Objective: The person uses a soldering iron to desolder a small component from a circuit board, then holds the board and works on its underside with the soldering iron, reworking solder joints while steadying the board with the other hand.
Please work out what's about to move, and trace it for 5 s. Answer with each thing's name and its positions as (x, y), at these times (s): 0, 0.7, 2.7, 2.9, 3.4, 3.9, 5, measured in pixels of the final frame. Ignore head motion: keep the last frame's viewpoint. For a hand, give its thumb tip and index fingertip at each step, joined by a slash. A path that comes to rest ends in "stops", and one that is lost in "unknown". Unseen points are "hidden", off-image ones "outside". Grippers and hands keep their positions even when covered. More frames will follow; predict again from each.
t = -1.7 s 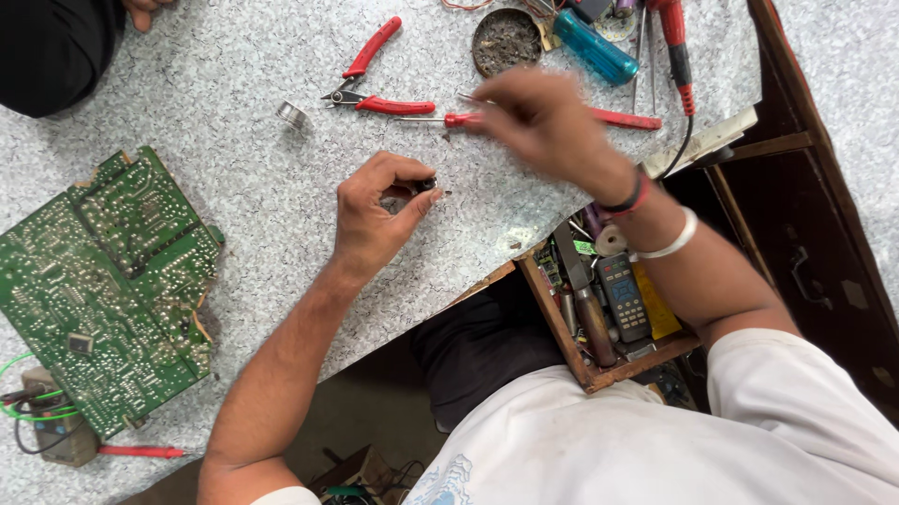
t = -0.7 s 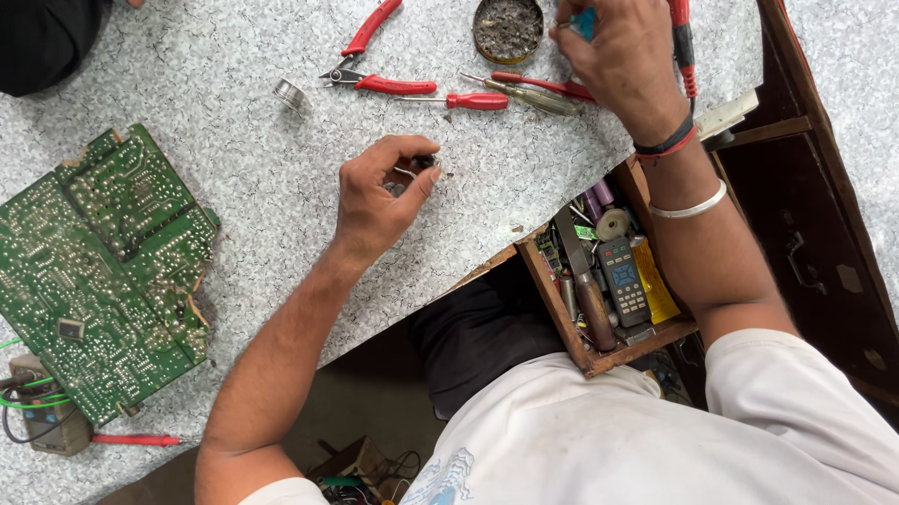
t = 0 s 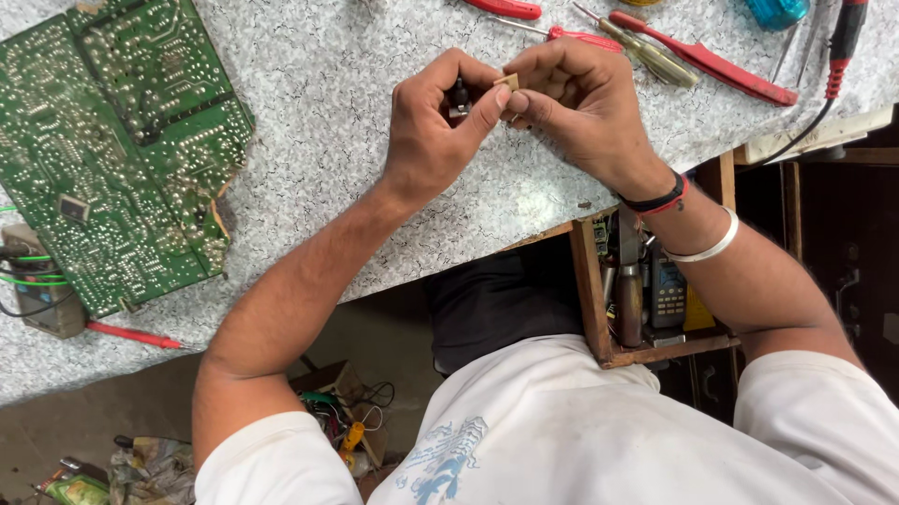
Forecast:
small black electronic component: (458, 98) (447, 121) (425, 115) (421, 117) (416, 121) (419, 122) (492, 88)
tiny green and tan circuit board: (506, 86) (506, 100) (491, 93) (489, 93) (487, 98) (491, 98) outside
left hand: (507, 92)/(495, 93) (499, 111)/(492, 111) (457, 98)/(450, 93) (449, 100)/(442, 95) (440, 109)/(433, 103) (446, 110)/(440, 103) (481, 102)/(484, 37)
right hand: (517, 101)/(510, 70) (519, 111)/(514, 75) outside (609, 8)/outside (615, 8)/outside outside (543, 80)/(538, 40)

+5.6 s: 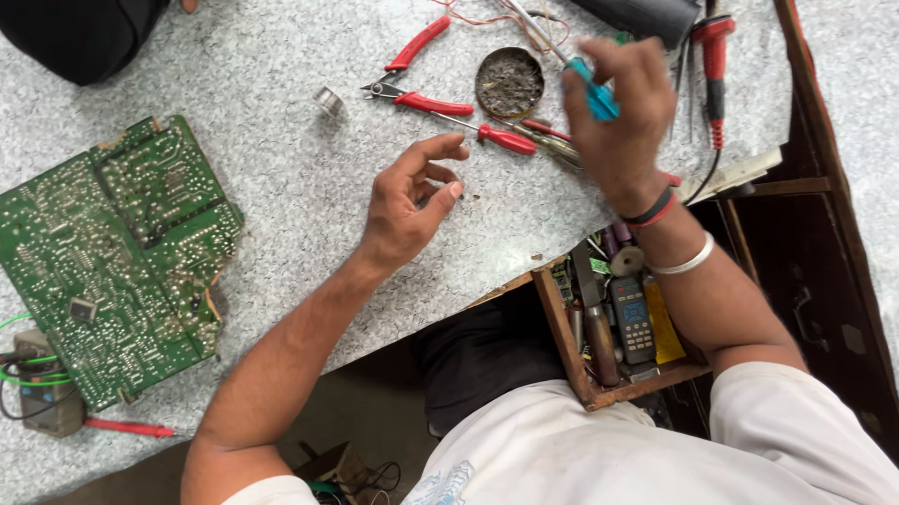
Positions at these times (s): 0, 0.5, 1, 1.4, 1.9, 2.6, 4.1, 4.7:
large green circuit board: (119, 260) (119, 260) (119, 260) (119, 260) (119, 260) (119, 260) (117, 238) (345, 218)
small red-handled screwdriver: (489, 133) (489, 133) (489, 133) (489, 133) (498, 119) (490, 131) (530, 126) (532, 127)
small black electronic component: (538, 111) (634, 50) (634, 50) (634, 50) (634, 50) hidden hidden hidden
left hand: (457, 188)/(458, 139) (431, 178)/(440, 163) (443, 175)/(442, 169) (452, 166)/(447, 159) (453, 137)/(447, 126) (457, 129)/(454, 108) (227, 107)/(154, 63) (392, 35)/(336, 78)
right hand: (562, 77)/(570, 60) (510, 153)/(509, 154) (532, 121)/(542, 113) (518, 123)/(527, 108) (496, 120)/(504, 105) (470, 132)/(483, 115) (494, 121)/(509, 116) (499, 121)/(500, 99)

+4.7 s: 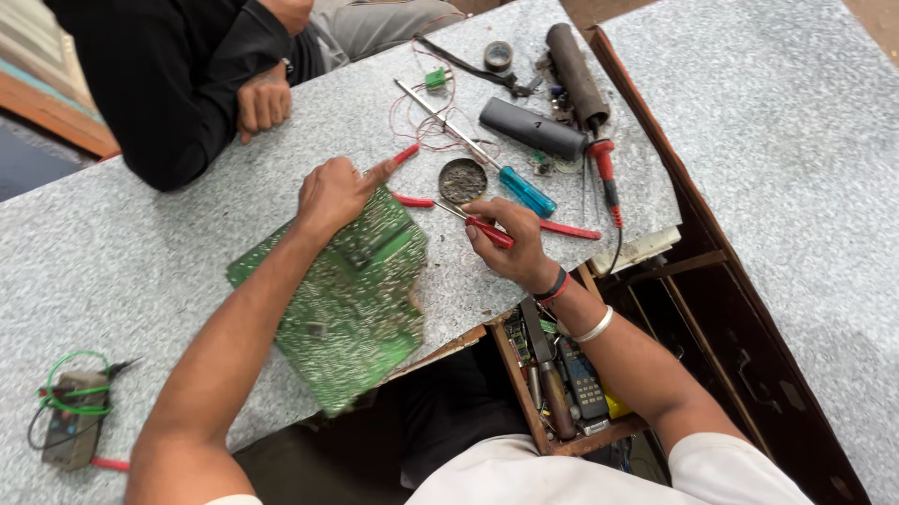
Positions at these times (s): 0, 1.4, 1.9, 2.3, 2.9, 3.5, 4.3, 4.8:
large green circuit board: (341, 295) (408, 286) (415, 289) (422, 290) (431, 289) (429, 291) (419, 286) (420, 283)
small red-handled screwdriver: (482, 226) (490, 249) (490, 251) (491, 250) (498, 246) (494, 249) (502, 237) (502, 235)
left hand: (393, 168)/(350, 198) (367, 233)/(395, 198) (358, 231)/(388, 193) (359, 230)/(385, 193) (373, 233)/(391, 197) (370, 234)/(389, 200) (391, 225)/(407, 189) (390, 226)/(408, 189)
right hand: (470, 226)/(469, 210) (467, 257)/(458, 239) (464, 255)/(455, 238) (464, 253)/(458, 237) (471, 248)/(467, 234) (469, 250)/(465, 237) (484, 235)/(480, 224) (484, 234)/(480, 222)

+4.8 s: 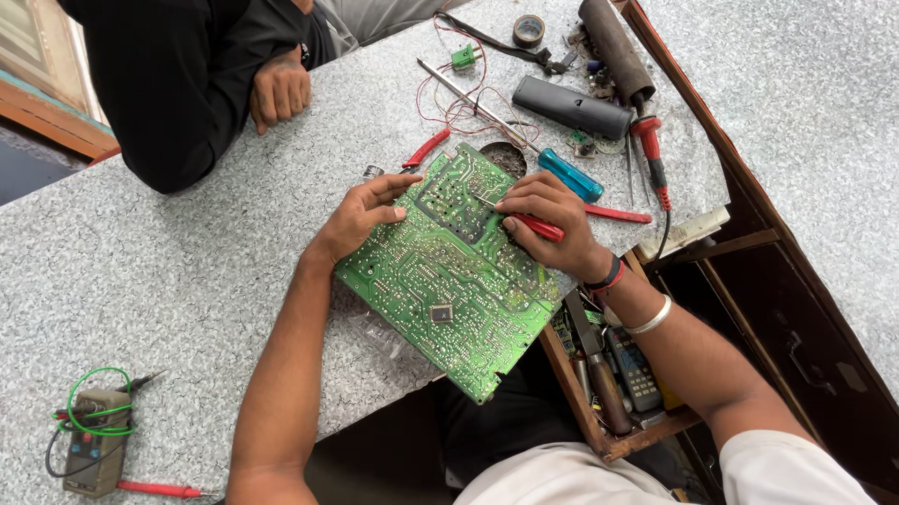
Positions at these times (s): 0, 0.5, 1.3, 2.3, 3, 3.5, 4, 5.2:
left hand: (403, 217)/(419, 178) (401, 219)/(417, 182) (399, 221)/(417, 185) (398, 222)/(417, 185) (396, 223)/(416, 186) (397, 223)/(415, 185) (396, 223)/(414, 185) (387, 225)/(405, 189)

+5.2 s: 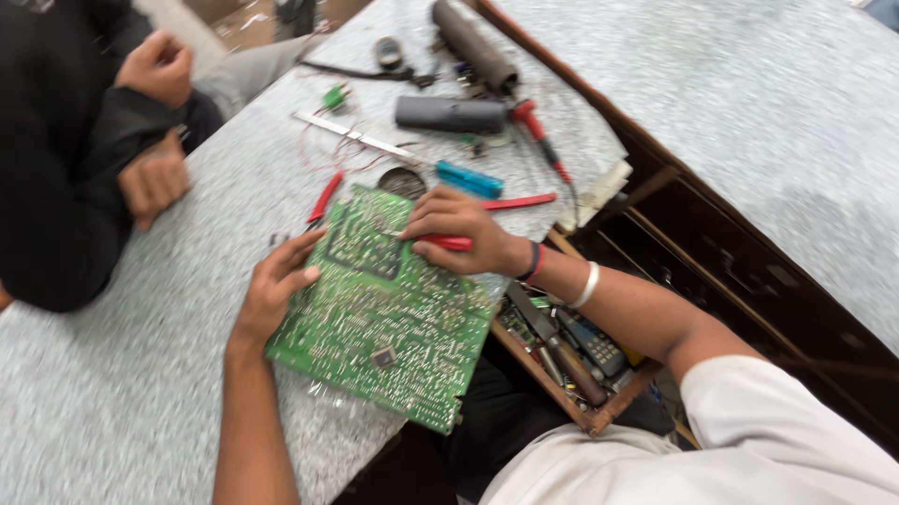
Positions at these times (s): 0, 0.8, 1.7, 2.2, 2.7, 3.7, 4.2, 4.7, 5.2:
large green circuit board: (385, 309) (352, 331) (367, 324) (374, 319) (380, 314) (385, 309) (383, 310) (365, 323) (359, 328)
small red-handled screwdriver: (435, 240) (407, 260) (420, 257) (425, 250) (429, 245) (433, 240) (431, 241) (417, 256) (411, 261)
left hand: (315, 275)/(323, 233) (285, 291)/(291, 248) (301, 290)/(309, 249) (308, 283)/(315, 242) (310, 278)/(319, 236) (316, 273)/(324, 230) (313, 277)/(322, 233) (292, 288)/(302, 247) (286, 293)/(295, 252)
right hand: (417, 248)/(406, 238) (392, 276)/(383, 263) (403, 268)/(393, 256) (408, 261)/(396, 249) (412, 254)/(401, 244) (413, 249)/(404, 238) (411, 251)/(402, 240) (399, 265)/(390, 255) (395, 271)/(384, 259)

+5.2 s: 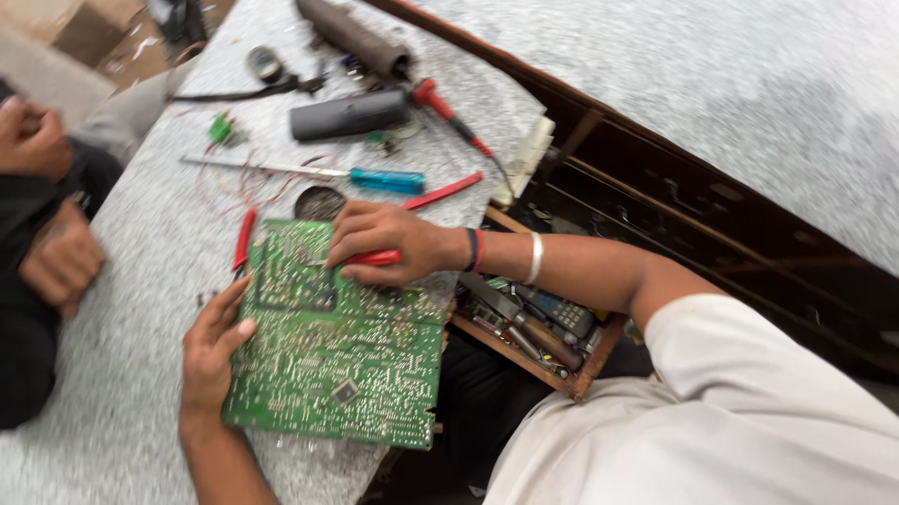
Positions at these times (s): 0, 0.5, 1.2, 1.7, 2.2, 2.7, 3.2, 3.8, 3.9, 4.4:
large green circuit board: (337, 337) (351, 316) (347, 317) (345, 320) (346, 320) (338, 328) (333, 336) stops
small red-handled screwdriver: (361, 260) (372, 238) (369, 238) (371, 238) (370, 242) (362, 249) stops
left hand: (250, 325)/(247, 280) (269, 303)/(264, 256) (266, 303)/(264, 257) (266, 304)/(263, 259) (263, 307)/(260, 263) (254, 318)/(243, 268) (251, 325)/(245, 280) stops
right hand: (347, 274)/(332, 265) (355, 255)/(340, 246) (356, 253)/(341, 246) (354, 256)/(340, 247) (353, 258)/(339, 249) (347, 266)/(332, 254) (345, 270)/(333, 262) stops

